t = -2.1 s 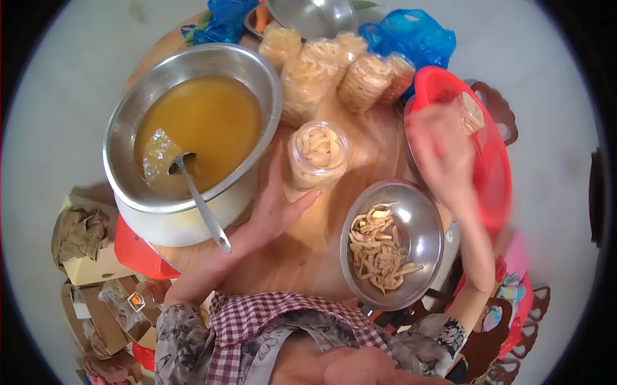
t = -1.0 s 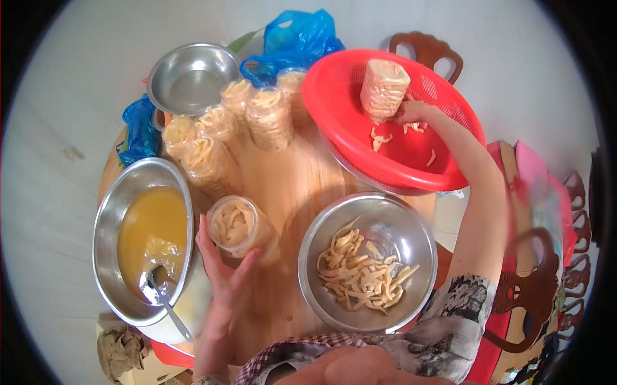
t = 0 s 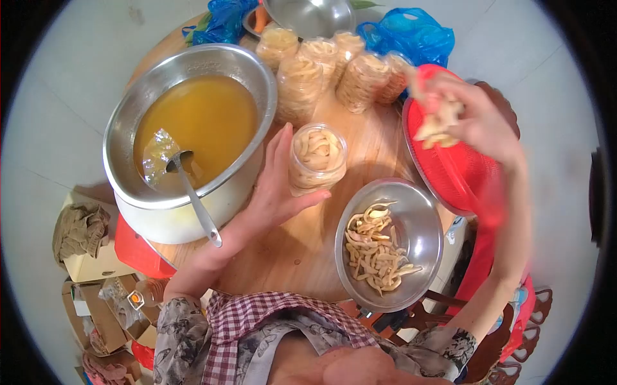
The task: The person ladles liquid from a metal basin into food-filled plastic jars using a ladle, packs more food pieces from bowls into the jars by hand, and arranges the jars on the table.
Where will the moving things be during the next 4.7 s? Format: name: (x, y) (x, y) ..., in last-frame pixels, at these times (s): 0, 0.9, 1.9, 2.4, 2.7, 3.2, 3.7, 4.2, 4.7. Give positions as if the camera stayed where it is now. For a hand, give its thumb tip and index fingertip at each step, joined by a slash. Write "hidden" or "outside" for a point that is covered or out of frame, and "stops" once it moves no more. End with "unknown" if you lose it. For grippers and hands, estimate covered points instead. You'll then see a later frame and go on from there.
clear plastic jar of food strips: (317, 159) (316, 154) (317, 157) (322, 164) (320, 163) (323, 159) (318, 149) (318, 146) (318, 153)
handful of pale food strips: (439, 123) (318, 154) (313, 149) (321, 162) (320, 161) (322, 160) (307, 146) (299, 143) hidden
left hand: (323, 193)/(293, 127) (323, 172)/(314, 142) (320, 178)/(319, 168) (320, 175)/(317, 164) (321, 173)/(317, 161) (326, 176)/(314, 168) (324, 176)/(322, 165) (325, 178)/(315, 153) (319, 189)/(313, 150)
right hand: (439, 131)/(436, 112) (332, 155)/(329, 140) (345, 155)/(334, 155) (336, 149)/(326, 144) (326, 155)/(316, 146) (342, 155)/(330, 151) (334, 165)/(334, 161) (328, 155)/(324, 140) (201, 227)/(176, 209)

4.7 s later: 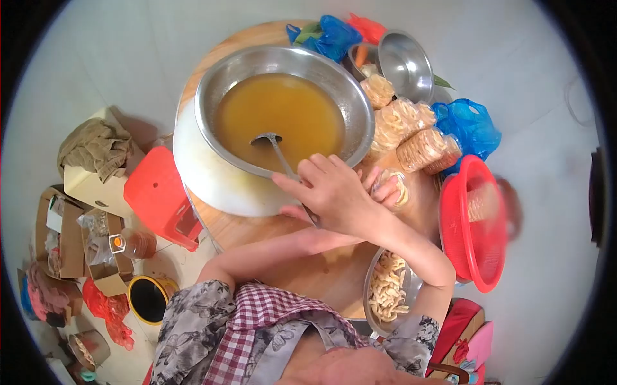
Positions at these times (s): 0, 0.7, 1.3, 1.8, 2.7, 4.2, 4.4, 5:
metal ladle: (287, 168) (327, 117) (303, 145) (261, 113) (273, 87) (306, 136) (311, 153) (334, 100)
clear plastic jar of food strips: (390, 191) (366, 184) (383, 174) (363, 187) (367, 184) (365, 188) (361, 191) (372, 178)
left hand: (383, 217)/(397, 188) (375, 202)/(351, 158) (369, 204)/(357, 171) (371, 203)/(351, 168) (368, 204)/(350, 160) (368, 206)/(353, 170) (366, 207)/(354, 175) (368, 204)/(351, 159)
right hand: (294, 207)/(285, 181) (319, 124)/(328, 122) (316, 129)/(309, 142) (276, 125)/(272, 120) (274, 84)/(278, 86) (317, 142)/(316, 146) (328, 157)/(328, 163) (333, 96)/(334, 102)

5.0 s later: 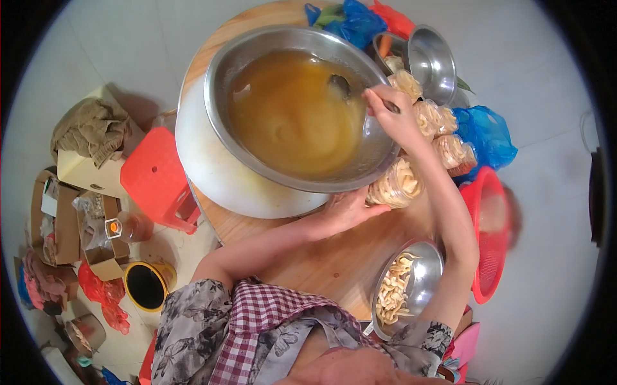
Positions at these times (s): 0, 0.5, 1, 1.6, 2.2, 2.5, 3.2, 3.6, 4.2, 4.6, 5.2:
metal ladle: (362, 95) (309, 113) (368, 108) (324, 145) (347, 141) (327, 101) (325, 142) (366, 166) (360, 147) (396, 139) (397, 141)
clear plastic jar of food strips: (395, 184) (388, 190) (395, 185) (399, 181) (387, 194) (391, 189) (394, 184) (385, 195) (388, 191) (396, 185) (395, 184)
left hand: (388, 210)/(376, 162) (387, 209)/(373, 162) (388, 210)/(376, 162) (385, 212)/(373, 171) (386, 209)/(375, 172) (388, 209)/(375, 167) (382, 212)/(372, 184) (384, 208)/(379, 173) (387, 213)/(374, 165) (388, 210)/(376, 162) (387, 205)/(376, 159)
right hand: (367, 93)/(365, 99) (318, 109)/(314, 120) (376, 113)/(375, 119) (338, 150)/(334, 163) (367, 169)/(366, 162) (342, 123)/(338, 117) (344, 167)/(336, 159) (392, 185)/(383, 178) (388, 135)/(377, 147) (428, 119)/(413, 139) (438, 126)/(421, 142)

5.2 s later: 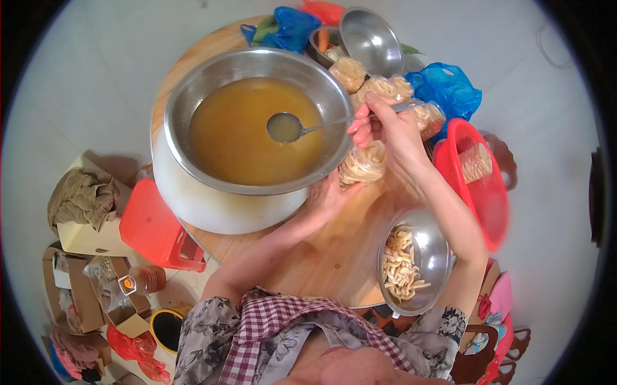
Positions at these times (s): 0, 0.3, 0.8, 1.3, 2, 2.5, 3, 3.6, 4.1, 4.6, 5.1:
metal ladle: (337, 122) (336, 119) (358, 98) (356, 112) (418, 134) (448, 144) (418, 188) (411, 191) (376, 124) (294, 139) (296, 147)
clear plastic jar of food strips: (362, 164) (362, 163) (365, 159) (366, 160) (366, 164) (366, 162) (366, 162) (365, 164) (365, 160) (370, 155) (376, 153)
left hand: (361, 185)/(335, 147) (360, 186)/(335, 148) (362, 185)/(339, 150) (361, 187)/(339, 148) (361, 187)/(338, 149) (362, 188)/(341, 150) (362, 187)/(343, 148) (361, 188)/(341, 150) (361, 187)/(337, 151) (354, 187)/(346, 166) (358, 188)/(346, 159)
right hand: (370, 94)/(361, 114) (370, 90)/(359, 110) (398, 63)/(384, 88) (386, 81)/(373, 104) (468, 107)/(452, 125) (481, 135)/(465, 155) (407, 245)/(423, 230) (406, 252)/(418, 235) (423, 115)/(408, 127) (294, 155)/(306, 154) (327, 109)/(317, 136)

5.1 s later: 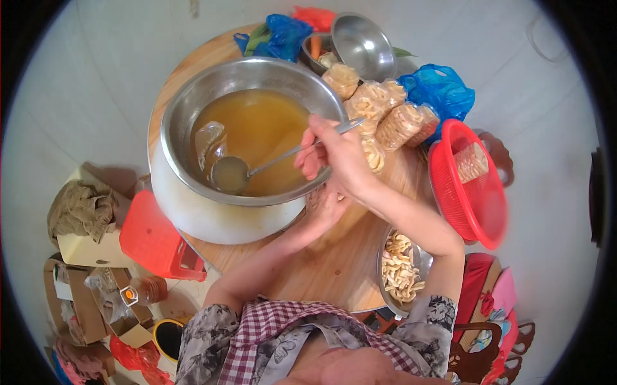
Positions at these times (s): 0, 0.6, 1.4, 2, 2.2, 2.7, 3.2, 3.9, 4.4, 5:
metal ladle: (285, 155) (337, 130) (346, 133) (409, 137) (432, 146) (444, 154) (442, 171) (440, 183) (409, 196) (423, 180)
clear plastic jar of food strips: (369, 157) (360, 167) (360, 167) (359, 170) (359, 169) (359, 169) (360, 168) hidden hidden (360, 168)
left hand: (352, 193)/(339, 165) (355, 191)/(330, 157) (357, 192)/(332, 156) (357, 193)/(333, 158) (358, 193)/(335, 157) stops
right hand: (314, 115)/(306, 143) (379, 92)/(369, 119) (386, 98)/(375, 120) (458, 111)/(445, 130) (479, 121)/(466, 140) (479, 142)/(462, 161) (453, 199)/(456, 204) (435, 244)/(449, 227) (399, 258)/(418, 240) (420, 239)/(429, 225)

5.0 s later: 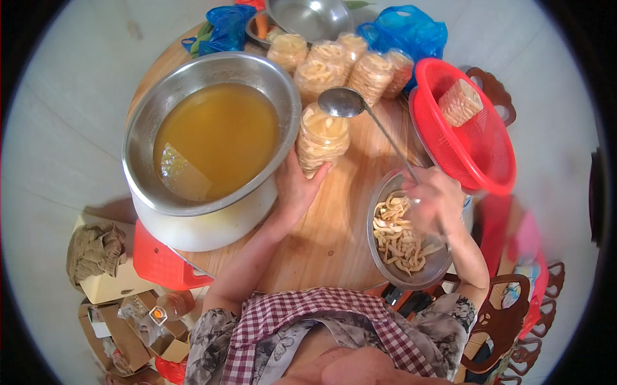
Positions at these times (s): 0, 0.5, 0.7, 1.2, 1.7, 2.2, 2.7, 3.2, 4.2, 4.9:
metal ladle: (388, 137) (337, 101) (260, 114) (245, 149) (251, 127) (261, 121) (258, 106) (266, 103) (280, 79) (293, 121)
clear plastic jar of food strips: (323, 139) (323, 137) (318, 149) (316, 157) (322, 141) stops
right hand: (398, 212)/(409, 192) (404, 72)/(391, 90) (274, 108)/(288, 114) (249, 121)/(263, 146) (282, 61)/(281, 98) (288, 64)/(287, 96) (291, 40)/(289, 78) (297, 39)/(293, 76) (311, 7)/(303, 49) (338, 65)/(332, 102)

